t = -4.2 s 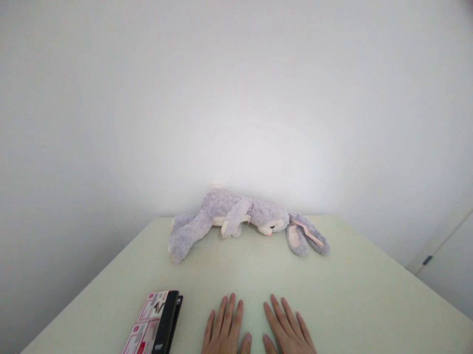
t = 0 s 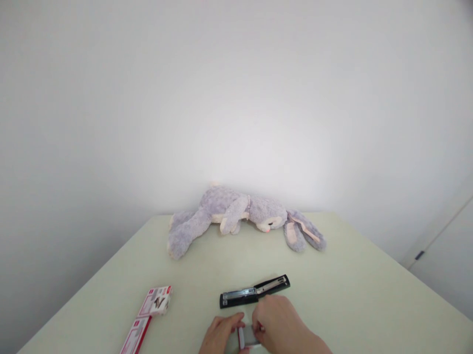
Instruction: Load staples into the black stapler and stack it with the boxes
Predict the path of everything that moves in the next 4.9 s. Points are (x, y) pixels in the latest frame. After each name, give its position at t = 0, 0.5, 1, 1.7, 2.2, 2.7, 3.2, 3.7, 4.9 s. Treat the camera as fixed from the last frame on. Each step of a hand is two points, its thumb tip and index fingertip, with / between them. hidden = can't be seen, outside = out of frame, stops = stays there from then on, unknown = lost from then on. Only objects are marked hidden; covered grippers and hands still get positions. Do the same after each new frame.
black stapler: (255, 292) (255, 292) (255, 292) (264, 305) (263, 306) (250, 315) (246, 311) (277, 303) (253, 317)
red and grey staple box: (250, 336) (262, 331) (265, 336) (256, 337) (256, 337) (256, 337) (256, 337) (226, 330) (239, 340)
strip of silver staples: hidden (285, 318) (268, 316) (245, 314) (245, 314) (244, 315) hidden hidden hidden
right hand: (265, 328)/(255, 336) (284, 327)/(274, 323) (267, 352)/(259, 326) (248, 323)/(242, 321) (260, 340)/(256, 328) (256, 308)/(262, 304) (251, 321)/(246, 312) (270, 299)/(270, 292) (249, 315)/(248, 304)

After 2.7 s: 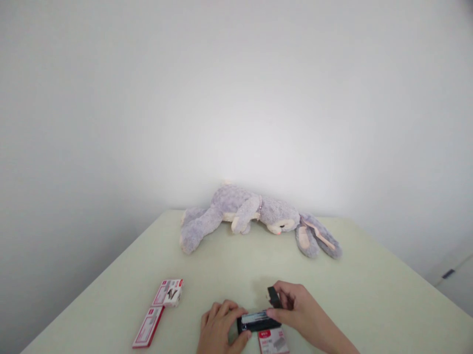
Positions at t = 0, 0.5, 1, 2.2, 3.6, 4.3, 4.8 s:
black stapler: (261, 318) (257, 313) (289, 309) (263, 320) (265, 321) (266, 321) (287, 319)
red and grey staple box: (273, 341) (273, 341) (241, 331) (256, 343) (256, 343) (256, 343) (281, 342)
red and white staple box: (149, 326) (149, 326) (149, 326) hidden (258, 341) stops
red and white staple box: (162, 292) (162, 292) (162, 292) (162, 292) (218, 339) (252, 328) (252, 328)
small white staple remover box: (174, 292) (174, 292) (174, 292) (174, 292) (174, 292) (174, 292) (244, 292)
left hand: (249, 334)/(248, 315) (231, 334)/(240, 320) (240, 351)/(247, 306) unknown
right hand: (269, 312)/(274, 308) (262, 324)/(257, 314) (282, 303)/(281, 297) (260, 318)/(258, 306) (262, 319)/(259, 307) (270, 342)/(275, 305) unknown

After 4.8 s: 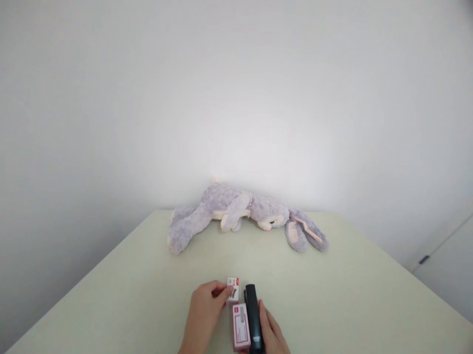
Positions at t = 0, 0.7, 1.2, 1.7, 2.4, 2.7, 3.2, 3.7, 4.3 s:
black stapler: (274, 313) (301, 309) (341, 298) stops
red and grey staple box: (264, 337) (290, 333) (330, 316) stops
red and white staple box: (242, 349) (290, 327) (330, 312) stops
red and white staple box: (240, 325) (291, 317) (334, 305) stops
small white staple remover box: (233, 289) (281, 287) (316, 279) stops
left hand: (231, 286)/(232, 294) (281, 296)/(285, 302) (304, 293)/(303, 289) (223, 318)/(224, 293) (250, 328)/(245, 344) (253, 317)/(253, 338) (249, 317)/(252, 338) (228, 314)/(226, 288) (228, 316)/(225, 288)

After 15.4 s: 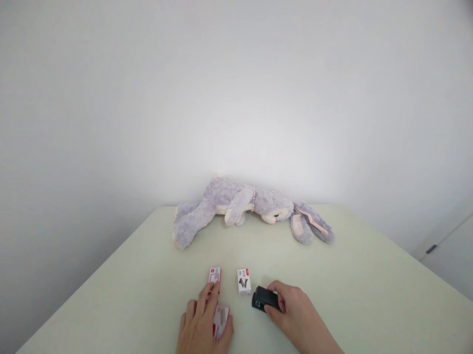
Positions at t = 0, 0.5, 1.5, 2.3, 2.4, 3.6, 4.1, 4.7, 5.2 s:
black stapler: (269, 301) (262, 297) (177, 296) stops
red and grey staple box: (222, 321) (239, 316) (164, 312) stops
red and white staple box: (215, 320) hidden hidden (149, 311) stops
red and white staple box: (214, 279) (226, 286) (160, 279) stops
small white staple remover box: (244, 281) (243, 282) (170, 279) stops
left hand: (221, 314)/(219, 285) (241, 308)/(231, 288) (161, 297)/(167, 279) (248, 319)/(249, 291) (248, 319)/(249, 290) unknown
right hand: (273, 308)/(269, 302) (257, 281)/(262, 285) (182, 296)/(182, 281) (261, 318)/(258, 289) (262, 318)/(259, 288) unknown

